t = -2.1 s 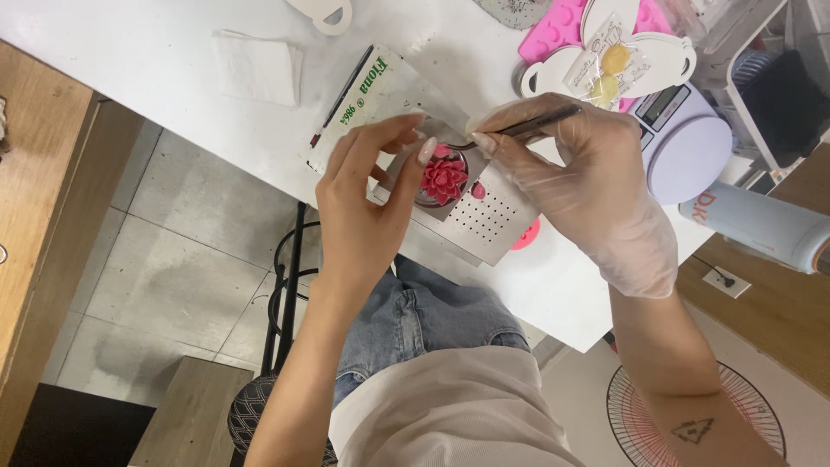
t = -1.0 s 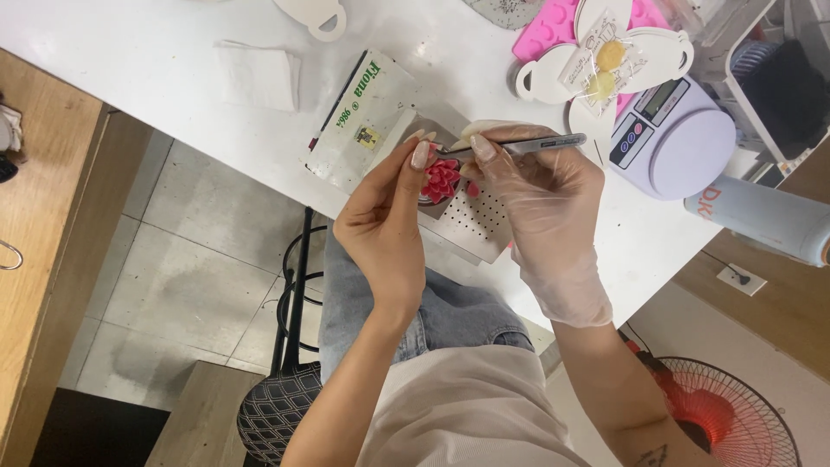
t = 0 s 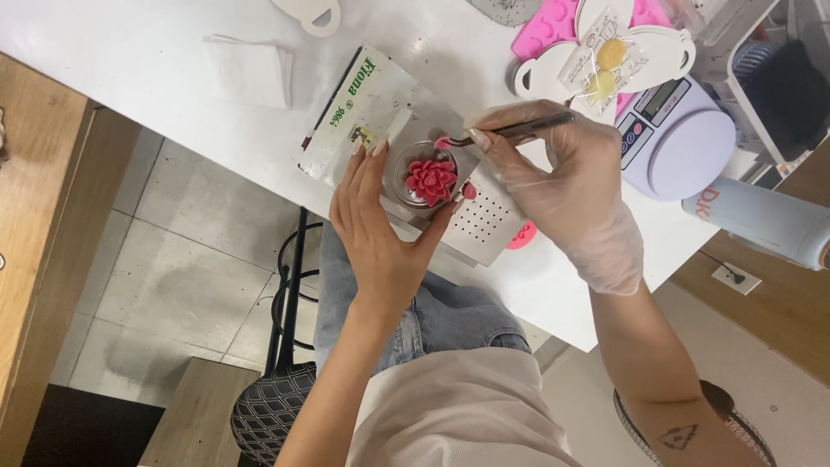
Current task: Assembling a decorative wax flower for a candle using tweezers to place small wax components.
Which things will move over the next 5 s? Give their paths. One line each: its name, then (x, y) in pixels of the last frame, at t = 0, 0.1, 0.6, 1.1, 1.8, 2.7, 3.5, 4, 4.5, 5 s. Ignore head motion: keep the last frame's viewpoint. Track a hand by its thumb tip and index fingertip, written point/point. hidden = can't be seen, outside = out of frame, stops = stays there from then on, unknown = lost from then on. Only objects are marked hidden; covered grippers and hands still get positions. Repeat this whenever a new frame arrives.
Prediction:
metal tweezers: (516, 130) (515, 136) (507, 138) (501, 127) (506, 153) (504, 158) (499, 157) (497, 156) (497, 157) (495, 164)
small pink wax petal: (442, 143) (445, 143) (439, 129) (438, 118) hidden hidden hidden hidden hidden hidden
left hand: (456, 201)/(378, 152) (454, 201)/(378, 151) (449, 199)/(384, 145) (456, 212)/(409, 140) (455, 213)/(433, 149) (453, 211)/(429, 155) (459, 214)/(412, 155) (453, 217)/(413, 160) (452, 217)/(421, 167) (454, 213)/(430, 161)
right hand: (478, 142)/(481, 127) (481, 145)/(482, 131) (480, 140)/(483, 115) (483, 138)/(507, 80) (473, 155)/(482, 132) (470, 161)/(474, 132) (468, 162)/(470, 128) (471, 160)/(472, 129) (470, 160)/(472, 127) (467, 163)/(465, 133)

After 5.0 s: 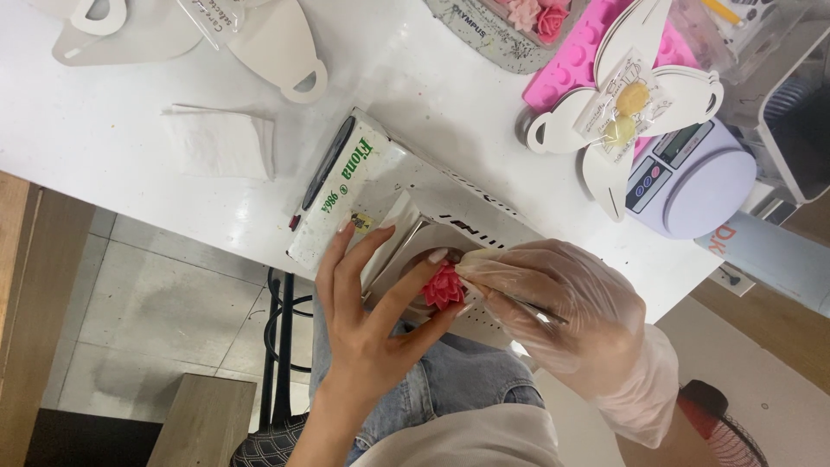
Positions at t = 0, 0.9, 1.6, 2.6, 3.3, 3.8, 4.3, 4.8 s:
metal tweezers: (514, 297) (519, 293) (520, 287) (528, 288) (548, 275) (550, 261) (587, 209) (522, 225)
left hand: (460, 305)/(435, 260) (458, 303)/(427, 258) (459, 304)/(416, 270) (458, 301)/(418, 262) (465, 306)/(422, 259) (454, 297)/(420, 255) (458, 302)/(427, 264) (461, 295)/(432, 257)
right hand: (481, 287)/(480, 261) (487, 289)/(487, 260) (487, 285)/(493, 258) (494, 283)/(500, 252) (510, 267)/(565, 257) (512, 264)/(516, 244) (554, 230)/(528, 211) (508, 242)/(501, 224)

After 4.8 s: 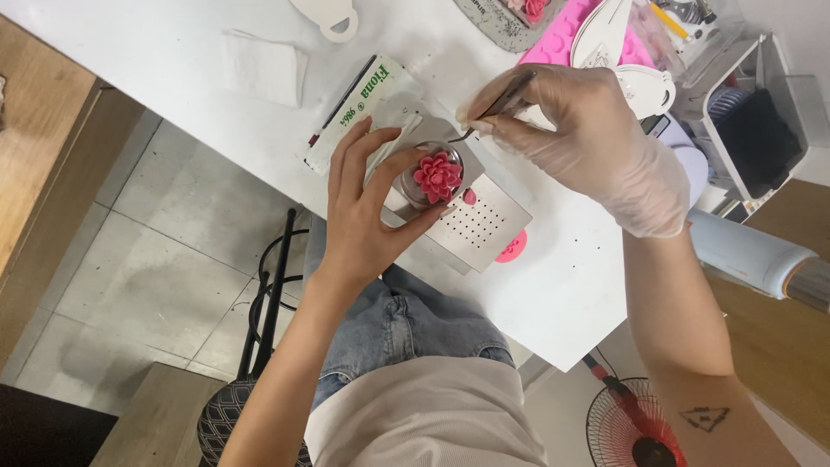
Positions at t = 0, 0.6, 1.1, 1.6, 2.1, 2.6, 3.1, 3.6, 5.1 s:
metal tweezers: (498, 104) (453, 96) (445, 97) (450, 99) (455, 98) (462, 91) (473, 82) (512, 59) (524, 145)
left hand: (445, 207)/(422, 155) (449, 197)/(414, 131) (459, 198)/(418, 130) (459, 197)/(425, 134) (459, 194)/(427, 138) (460, 196)/(425, 135) (460, 197)/(423, 131) (457, 194)/(425, 125) (450, 211)/(443, 150)
right hand: (487, 122)/(481, 103) (462, 116)/(447, 101) (459, 117)/(441, 103) (462, 121)/(443, 105) (468, 118)/(453, 101) (474, 116)/(453, 102) (479, 107)/(463, 92) (507, 98)/(493, 74) (512, 163)/(517, 137)

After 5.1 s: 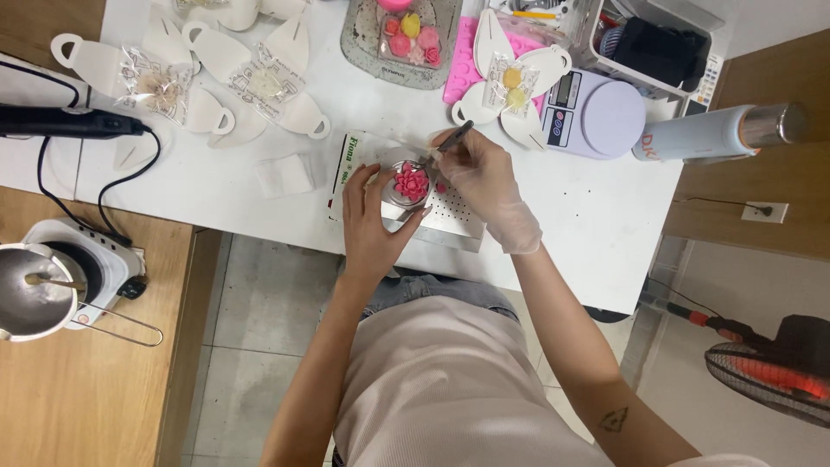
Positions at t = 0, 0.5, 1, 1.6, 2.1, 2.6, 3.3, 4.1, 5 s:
metal tweezers: (445, 145) (433, 137) (431, 135) (430, 137) (430, 140) (434, 146) (437, 149) (440, 155) (445, 158)
right hand: (444, 160)/(438, 143) (430, 152)/(425, 140) (425, 150)/(422, 139) (423, 151)/(421, 139) (427, 153)/(422, 143) (427, 160)/(427, 148) (431, 163)/(429, 150) (431, 166)/(429, 155) (440, 170)/(434, 158)

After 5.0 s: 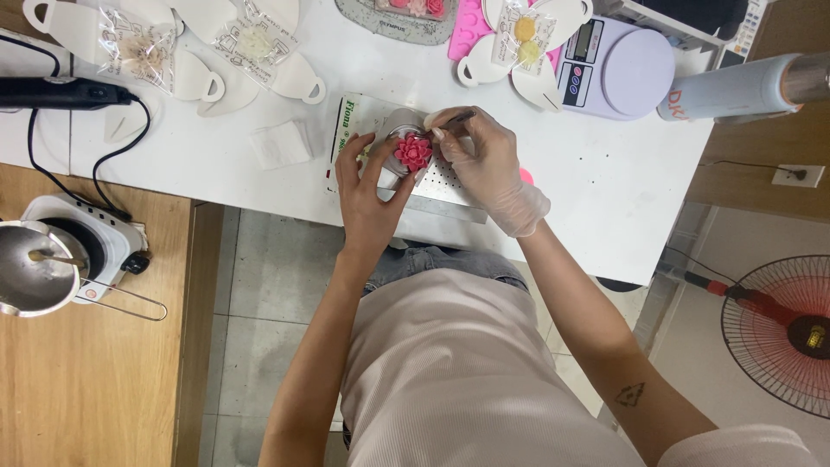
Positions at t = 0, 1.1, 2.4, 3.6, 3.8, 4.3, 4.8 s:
metal tweezers: (447, 125) (464, 132) (457, 144) (486, 135) stops
right hand: (442, 137)/(435, 125) (457, 144)/(458, 131) (449, 159)/(448, 143) (471, 146)/(474, 135) stops

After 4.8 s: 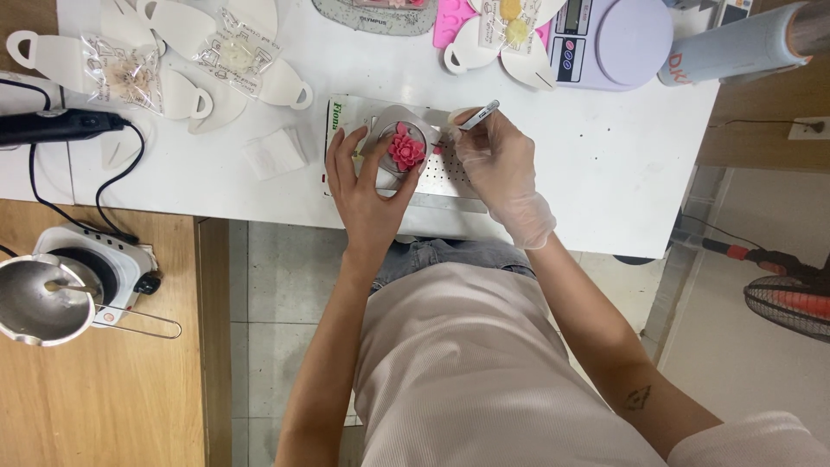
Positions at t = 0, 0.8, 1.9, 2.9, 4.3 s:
metal tweezers: (469, 125) (474, 124) (449, 131) (452, 130) (451, 137)
right hand: (460, 136)/(460, 122) (462, 135)/(463, 121) (445, 144)/(442, 130) (444, 141)/(448, 127) (446, 151)/(443, 138)

